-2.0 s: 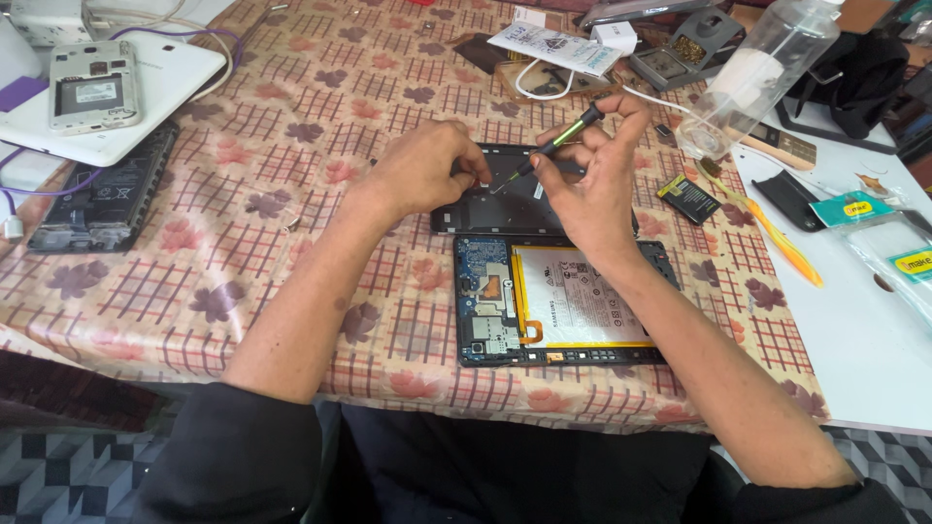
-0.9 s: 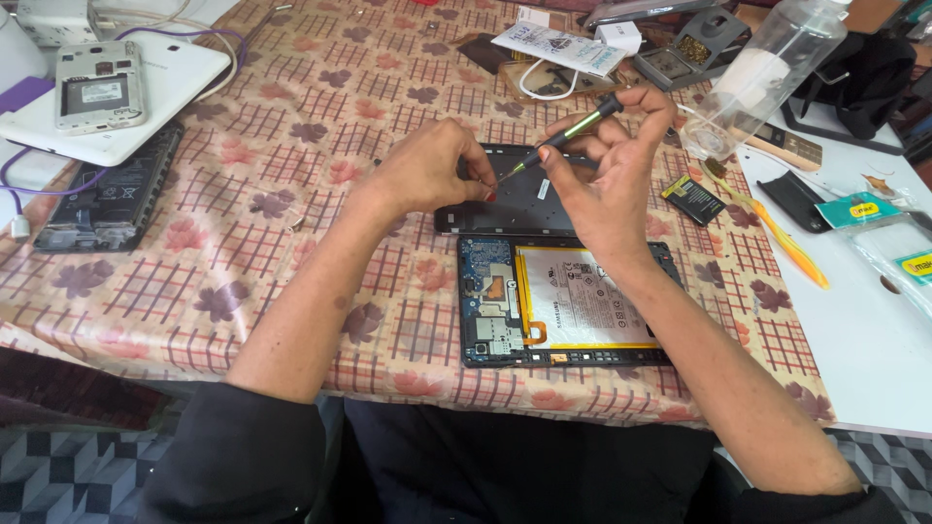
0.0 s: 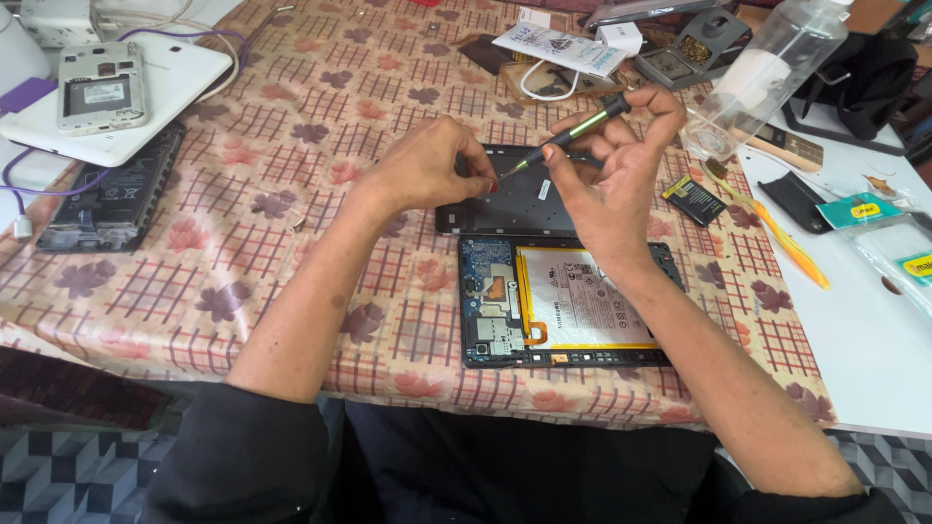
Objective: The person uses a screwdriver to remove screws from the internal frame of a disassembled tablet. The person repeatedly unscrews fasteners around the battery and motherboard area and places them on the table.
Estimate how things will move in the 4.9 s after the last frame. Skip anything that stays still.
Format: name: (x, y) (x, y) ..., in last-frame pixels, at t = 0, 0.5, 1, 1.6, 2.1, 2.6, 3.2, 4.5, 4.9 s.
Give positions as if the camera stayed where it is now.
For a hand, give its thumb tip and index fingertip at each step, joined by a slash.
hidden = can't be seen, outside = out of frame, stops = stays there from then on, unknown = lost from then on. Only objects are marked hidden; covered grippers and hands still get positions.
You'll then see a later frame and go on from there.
green and black precision screwdriver: (566, 137) (566, 136) (559, 139) (524, 219) (483, 278) (484, 281) (539, 178) (520, 194) (535, 195)
left hand: (485, 189)/(486, 179) (486, 194)/(485, 181) (491, 196)/(486, 186) (482, 218)/(489, 177) (481, 219)/(497, 185) (482, 218)/(493, 185) (476, 212)/(490, 204) (480, 247)/(490, 227) (482, 246)/(491, 224)
right hand: (552, 145)/(621, 108) (550, 146)/(619, 109) (543, 151)/(608, 102) (523, 242)/(559, 144) (487, 304)/(496, 211) (486, 307)/(498, 219) (531, 198)/(573, 112) (527, 207)/(544, 150) (522, 210)/(548, 152)

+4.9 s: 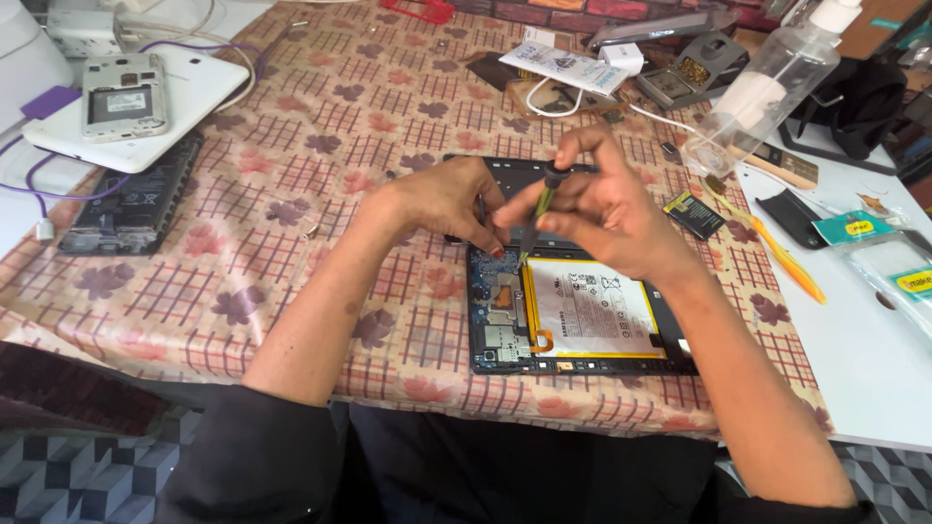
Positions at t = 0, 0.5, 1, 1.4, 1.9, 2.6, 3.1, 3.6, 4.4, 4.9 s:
green and black precision screwdriver: (543, 207) (558, 208) (531, 218) (554, 173) (597, 144) (575, 155) (577, 151) (576, 152) (562, 161) (561, 163)
left hand: (489, 255)/(497, 234) (493, 249)/(501, 234) (500, 216)/(511, 197) (483, 206)/(490, 201) (476, 175)/(483, 169) (490, 199)/(487, 184) (500, 202)/(501, 187) (503, 203)/(506, 179) (498, 217)/(504, 202) (502, 218)/(503, 205)
right hand: (530, 222)/(556, 167) (525, 209)/(590, 142) (521, 233)/(548, 170) (545, 186)/(592, 113) (588, 157)/(649, 100) (559, 169)/(624, 122) (564, 164)/(629, 117) (560, 169)/(624, 119) (551, 177)/(608, 124) (550, 179)/(608, 123)

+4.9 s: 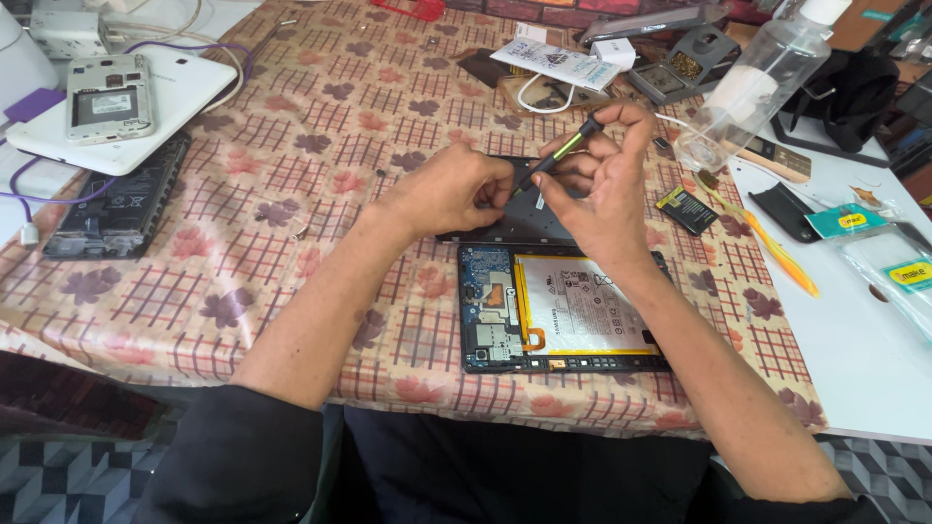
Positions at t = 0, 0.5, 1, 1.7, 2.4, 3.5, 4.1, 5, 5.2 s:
green and black precision screwdriver: (552, 160) (551, 160) (551, 159) (558, 155) (558, 155) (557, 182) (521, 216) (518, 276) (522, 252)
left hand: (494, 216)/(495, 203) (481, 203)/(495, 194) (483, 213)/(494, 206) (491, 223)/(488, 211) (494, 218)/(499, 198) (505, 197)/(513, 184) (488, 253)/(492, 237) (499, 206)/(507, 192) (503, 207)/(512, 192)
right hand: (541, 176)/(597, 120) (541, 176)/(594, 121) (538, 176)/(590, 125) (549, 169)/(604, 113) (547, 169)/(604, 112) (552, 201)/(607, 114) (522, 234)/(555, 148) (526, 298)/(514, 209) (525, 270)/(532, 177)

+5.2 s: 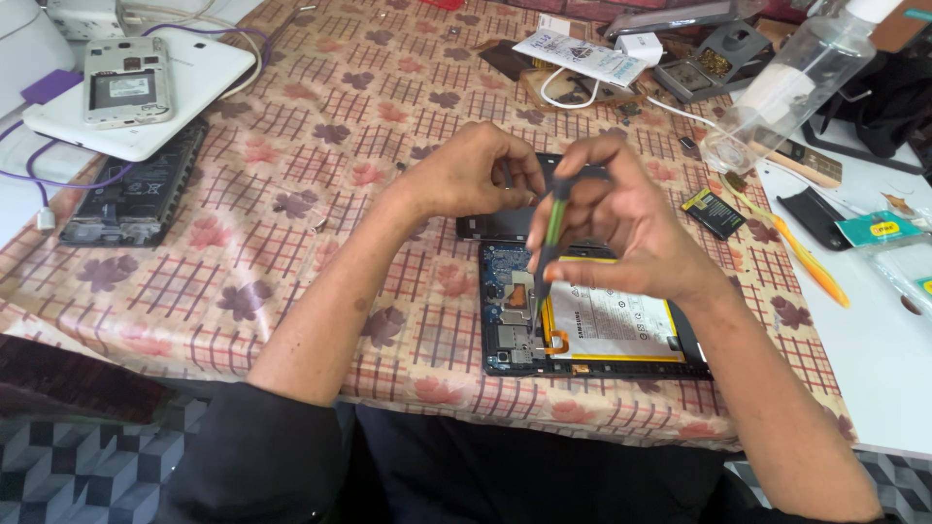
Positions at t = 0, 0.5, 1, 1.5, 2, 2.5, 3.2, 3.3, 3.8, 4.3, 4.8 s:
green and black precision screwdriver: (549, 252) (564, 184) (578, 175) (594, 167) (603, 169) (554, 251) (564, 297) (558, 299) (554, 300) (553, 309) (568, 304)
left hand: (527, 204)/(536, 189) (500, 215)/(513, 212) (505, 262)/(487, 241) (506, 260)/(481, 233) (521, 274)/(510, 233) (515, 265)/(507, 248) (518, 360)/(530, 307) (519, 360)/(531, 310) (522, 360)/(533, 310) (508, 339)/(520, 305) (519, 344)/(536, 317)
right hand: (551, 269)/(563, 175) (553, 198)/(608, 123) (564, 184)/(629, 108) (581, 175)/(653, 107) (592, 179)/(668, 94) (560, 272)/(573, 179) (580, 319)/(574, 235) (575, 324)/(567, 247) (570, 319)/(565, 250) (561, 334)/(564, 263) (559, 340)/(587, 261)

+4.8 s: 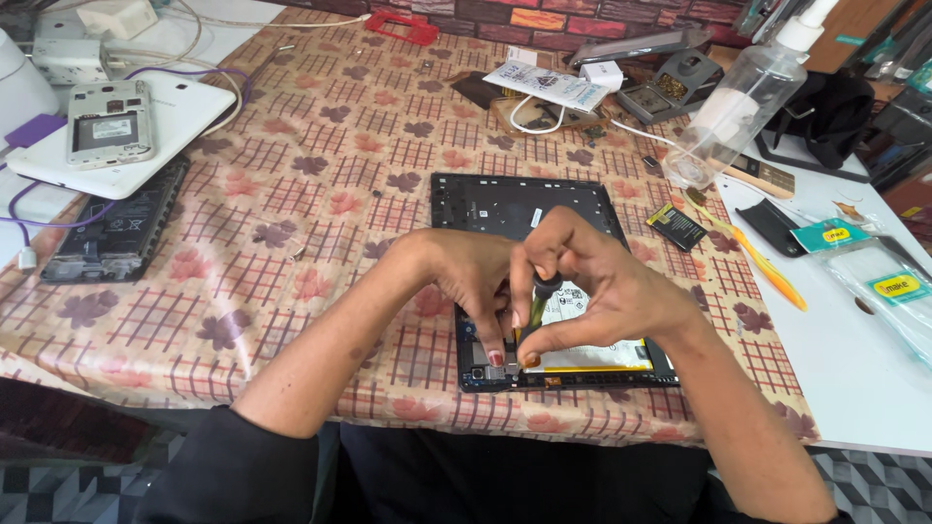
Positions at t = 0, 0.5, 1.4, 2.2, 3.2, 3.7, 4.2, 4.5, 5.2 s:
green and black precision screwdriver: (533, 320) (539, 290) (506, 244) (507, 239) (535, 208) (537, 206) (538, 209) (538, 210) (510, 243)
left hand: (495, 361)/(510, 334) (492, 358)/(508, 327) (453, 276)/(464, 256) (452, 271)/(470, 260) (473, 275)/(480, 264) (477, 286)/(482, 267) (469, 288)/(483, 270) (469, 290)/(486, 270) (457, 262)/(477, 250)
right hand: (527, 355)/(547, 279) (541, 302)/(562, 229) (505, 248)/(539, 188) (506, 247)/(542, 185) (529, 213)/(586, 154) (530, 213)/(586, 156) (530, 216)/(586, 155) (530, 217)/(586, 162) (508, 251)/(543, 191)

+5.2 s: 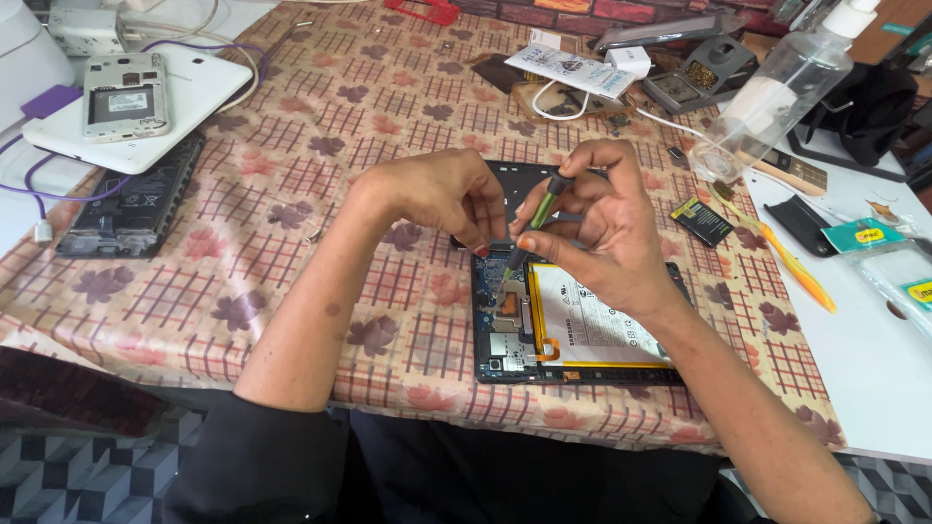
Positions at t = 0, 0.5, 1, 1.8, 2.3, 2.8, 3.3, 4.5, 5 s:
green and black precision screwdriver: (532, 230) (526, 232) (513, 235) (527, 233) (505, 250) (519, 224) (572, 175) (551, 219) (548, 223)
left hand: (473, 248)/(494, 237) (470, 250)/(491, 240) (468, 267)/(485, 251) (472, 268)/(485, 253) (461, 261)/(481, 243) (467, 271)/(479, 249) (490, 260)/(487, 251) (506, 319)/(487, 289) (507, 321)/(484, 285)
right hand: (528, 238)/(568, 177) (524, 241)/(563, 181) (500, 249)/(546, 176) (509, 226)/(558, 176) (505, 266)/(517, 203) (499, 239)/(553, 164) (568, 191)/(612, 126) (551, 224)/(575, 151) (545, 228)/(566, 157)

